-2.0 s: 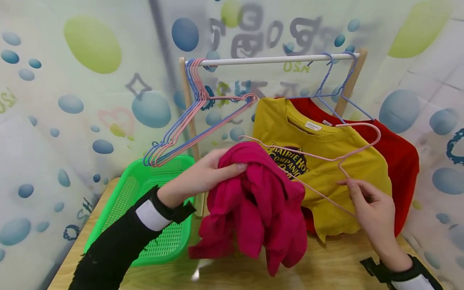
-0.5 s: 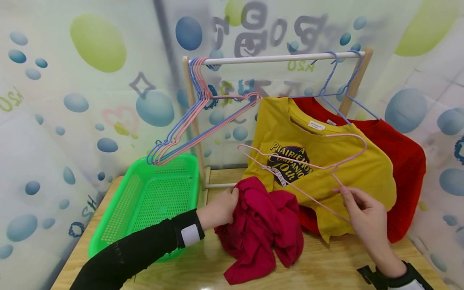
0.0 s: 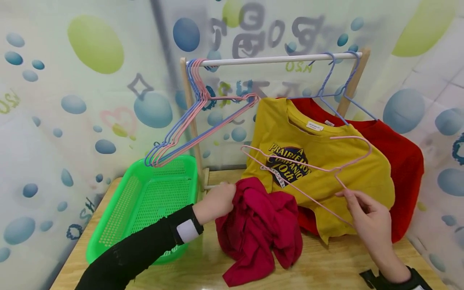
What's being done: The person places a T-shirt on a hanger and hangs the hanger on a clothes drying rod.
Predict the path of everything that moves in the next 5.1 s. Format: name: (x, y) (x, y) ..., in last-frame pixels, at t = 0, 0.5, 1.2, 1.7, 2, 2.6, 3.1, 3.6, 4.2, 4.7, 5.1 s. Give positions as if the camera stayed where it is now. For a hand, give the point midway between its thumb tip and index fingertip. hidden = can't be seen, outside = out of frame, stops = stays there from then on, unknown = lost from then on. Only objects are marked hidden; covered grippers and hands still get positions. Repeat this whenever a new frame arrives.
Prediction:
magenta T-shirt: (259, 224) (247, 216) (242, 211) (241, 211) (241, 213) (242, 217) (246, 222) (245, 225) stops
pink hanger: (328, 178) (336, 181) (346, 187) (336, 191) (332, 191) (315, 192) (306, 190) (299, 190) (279, 192) (272, 192) (267, 192)
left hand: (237, 198) (228, 162) (223, 149) (223, 152) (228, 158) (234, 170) (239, 179) (241, 186) (245, 187) (250, 186) (254, 186)
right hand: (349, 193) (358, 196) (366, 203) (358, 210) (352, 209) (339, 207) (331, 203) (324, 201) (310, 200) (300, 200) (294, 199)

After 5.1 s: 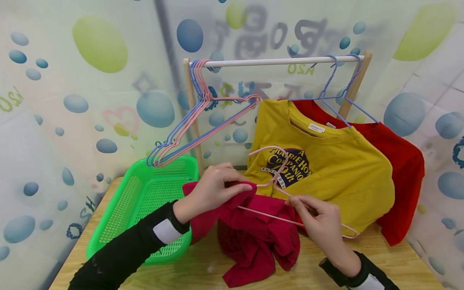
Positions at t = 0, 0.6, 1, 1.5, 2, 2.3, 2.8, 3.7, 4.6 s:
magenta T-shirt: (250, 227) (250, 227) (243, 212) (242, 211) (247, 211) (251, 208) (254, 207) (260, 213) (258, 221)
pink hanger: (269, 193) (263, 192) (237, 157) (233, 157) (221, 156) (216, 160) (212, 168) (214, 180) (229, 186)
left hand: (256, 187) (258, 186) (237, 160) (231, 158) (221, 157) (217, 160) (212, 169) (215, 181) (226, 184)
right hand: (296, 201) (291, 198) (293, 213) (276, 201) (294, 190) (313, 181) (332, 180) (331, 185) (309, 192)

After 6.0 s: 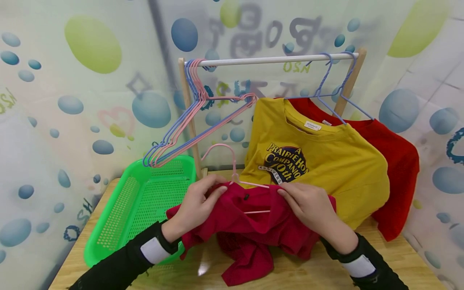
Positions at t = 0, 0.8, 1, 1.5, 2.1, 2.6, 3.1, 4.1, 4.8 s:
pink hanger: (235, 189) (243, 190) (246, 191) (254, 191) (267, 188) (272, 185) (280, 186) (276, 185) (262, 186)
left hand: (233, 187) (242, 188) (244, 190) (252, 191) (250, 186) (194, 210) (191, 188) (229, 191) (225, 194)
right hand: (284, 192) (274, 190) (273, 190) (269, 189) (281, 186) (285, 184) (295, 183) (290, 182) (287, 186)

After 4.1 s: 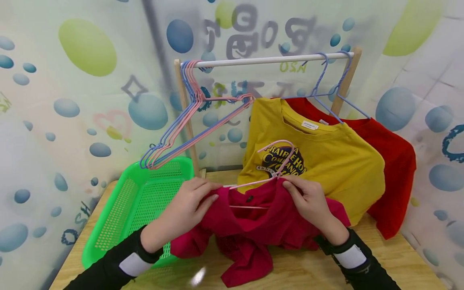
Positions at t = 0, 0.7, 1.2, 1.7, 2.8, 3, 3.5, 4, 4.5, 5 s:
pink hanger: (273, 185) (260, 186) (242, 179) (234, 176) (243, 181) (246, 179) (246, 183) (241, 186) (234, 183) (234, 184)
left hand: (226, 192) (223, 195) (210, 190) (203, 189) (210, 194) (211, 193) (220, 191) (222, 192) (216, 188) (216, 189)
right hand: (287, 182) (285, 186) (320, 188) (347, 189) (303, 193) (295, 193) (295, 193) (295, 195) (332, 199) (340, 199)

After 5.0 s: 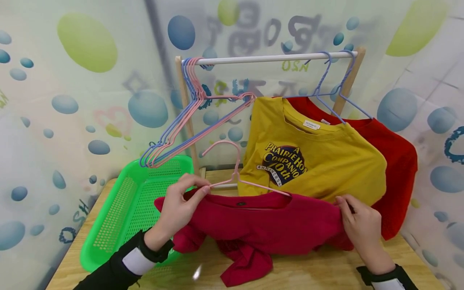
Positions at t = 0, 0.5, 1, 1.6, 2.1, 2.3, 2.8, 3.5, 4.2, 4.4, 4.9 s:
magenta T-shirt: (255, 226) (251, 229) (258, 222) (264, 212) (264, 214) (262, 215) (259, 223) (263, 224) (263, 228) (264, 229) (270, 221)
pink hanger: (236, 184) (245, 189) (269, 177) (293, 165) (290, 167) (279, 170) (259, 181) (249, 175) (266, 180) (270, 181) (279, 172)
left hand: (217, 189) (224, 191) (210, 183) (198, 183) (201, 188) (203, 178) (215, 188) (210, 187) (221, 187) (223, 188) (228, 193)
right hand: (342, 199) (301, 206) (322, 201) (342, 193) (339, 195) (329, 197) (314, 200) (355, 204) (329, 213) (330, 218) (339, 211)

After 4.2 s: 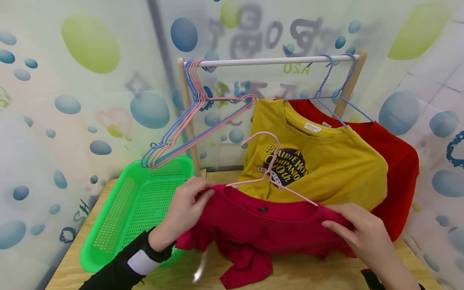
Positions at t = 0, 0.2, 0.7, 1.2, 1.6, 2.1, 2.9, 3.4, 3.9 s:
magenta T-shirt: (264, 230) (265, 232) (271, 224) (279, 213) (291, 198) (286, 186) (284, 162) (283, 162) (281, 166)
pink hanger: (267, 182) (271, 183) (280, 174) (294, 161) (312, 140) (312, 120) (312, 86) (309, 83) (300, 89)
left hand: (222, 189) (224, 190) (229, 195) (238, 209) (233, 197) (232, 199) stops
right hand: (329, 216) (331, 221) (340, 214) (349, 203) (356, 188) (347, 168) (342, 133) (340, 129) (335, 130)

